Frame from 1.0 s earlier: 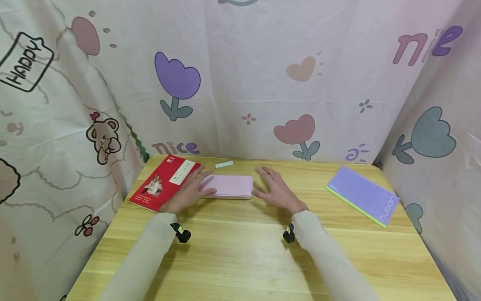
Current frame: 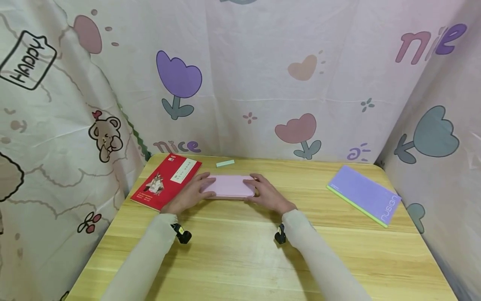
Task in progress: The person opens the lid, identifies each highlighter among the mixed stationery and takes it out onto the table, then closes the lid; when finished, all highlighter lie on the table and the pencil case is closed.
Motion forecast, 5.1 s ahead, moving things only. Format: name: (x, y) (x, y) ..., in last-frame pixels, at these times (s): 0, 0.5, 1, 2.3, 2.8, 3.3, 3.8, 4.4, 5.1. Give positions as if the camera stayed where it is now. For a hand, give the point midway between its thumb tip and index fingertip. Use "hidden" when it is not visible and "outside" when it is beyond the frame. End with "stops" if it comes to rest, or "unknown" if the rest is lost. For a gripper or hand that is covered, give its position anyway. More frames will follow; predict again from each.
pink pencil case: (228, 186) (231, 197) (229, 207) (228, 207) (227, 206) (228, 204) (230, 202) (230, 199) (230, 198)
left hand: (210, 188) (211, 199) (208, 210) (209, 211) (207, 207) (197, 194) (199, 197) (203, 194) (201, 200)
right hand: (239, 191) (242, 204) (243, 214) (234, 212) (235, 205) (238, 186) (248, 175) (246, 196) (244, 206)

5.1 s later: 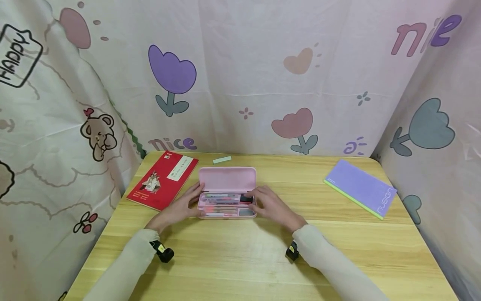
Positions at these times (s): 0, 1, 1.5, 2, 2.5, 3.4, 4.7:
purple highlighter: (222, 199) (221, 200) (226, 198) (259, 187) (288, 175) stops
right hand: (242, 203) (226, 205) (234, 199) (265, 189) (292, 178) stops

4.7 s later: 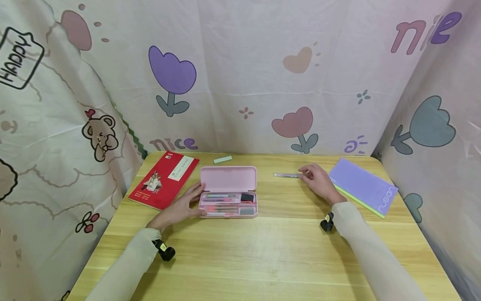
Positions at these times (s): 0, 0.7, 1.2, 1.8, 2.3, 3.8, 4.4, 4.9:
pink highlighter: (222, 200) (222, 200) (222, 200) (219, 200) (220, 200) (284, 183) (290, 181) (291, 182)
right hand: (295, 174) (253, 189) (230, 200) (219, 204) (219, 203) (290, 185) (297, 185) (301, 183)

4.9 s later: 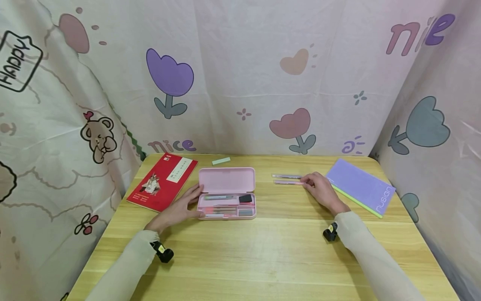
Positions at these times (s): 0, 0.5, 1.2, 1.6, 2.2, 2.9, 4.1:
right hand: (299, 184) (299, 184) (298, 183) (283, 179) (235, 194) (226, 202) (228, 199)

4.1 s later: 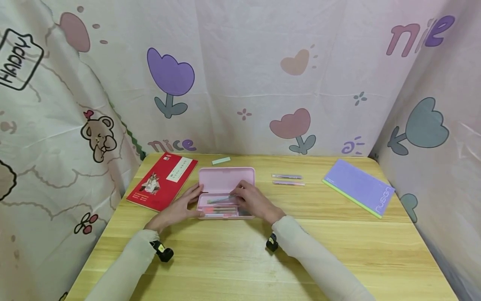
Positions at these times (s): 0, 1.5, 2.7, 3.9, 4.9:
pale green highlighter: (222, 201) (290, 189) stops
right hand: (228, 199) (299, 192) (300, 191) (246, 200) (224, 217)

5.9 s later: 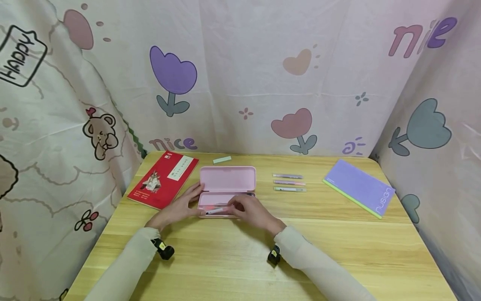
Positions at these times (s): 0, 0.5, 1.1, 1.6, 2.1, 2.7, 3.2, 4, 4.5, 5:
white and peach-pink highlighter: (219, 211) (228, 203) (265, 191) (288, 195) (291, 197) stops
right hand: (221, 211) (235, 201) (273, 192) (296, 196) (300, 201) (299, 201) (299, 200) (299, 199) (283, 190) (245, 202)

